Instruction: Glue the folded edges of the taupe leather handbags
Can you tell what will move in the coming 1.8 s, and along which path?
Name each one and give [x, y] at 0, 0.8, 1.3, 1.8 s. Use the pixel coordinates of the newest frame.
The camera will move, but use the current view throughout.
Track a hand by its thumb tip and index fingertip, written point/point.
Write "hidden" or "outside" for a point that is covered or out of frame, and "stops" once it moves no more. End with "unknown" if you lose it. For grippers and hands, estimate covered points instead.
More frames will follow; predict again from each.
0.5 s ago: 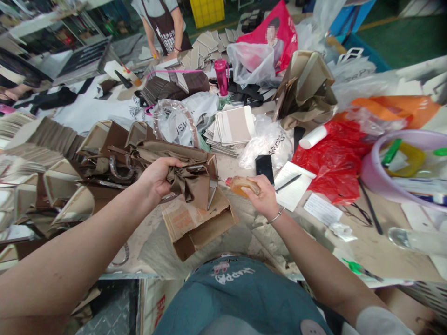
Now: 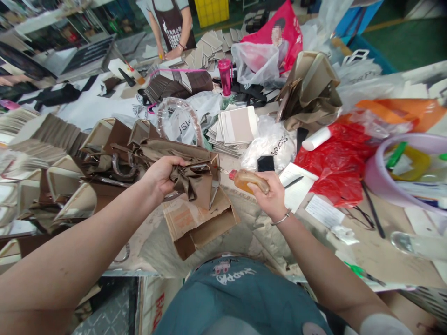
amber glue bottle with red nozzle: [249, 181] [245, 191] stops
right hand: [251, 185]/[254, 177] [245, 191]/[247, 186] stops

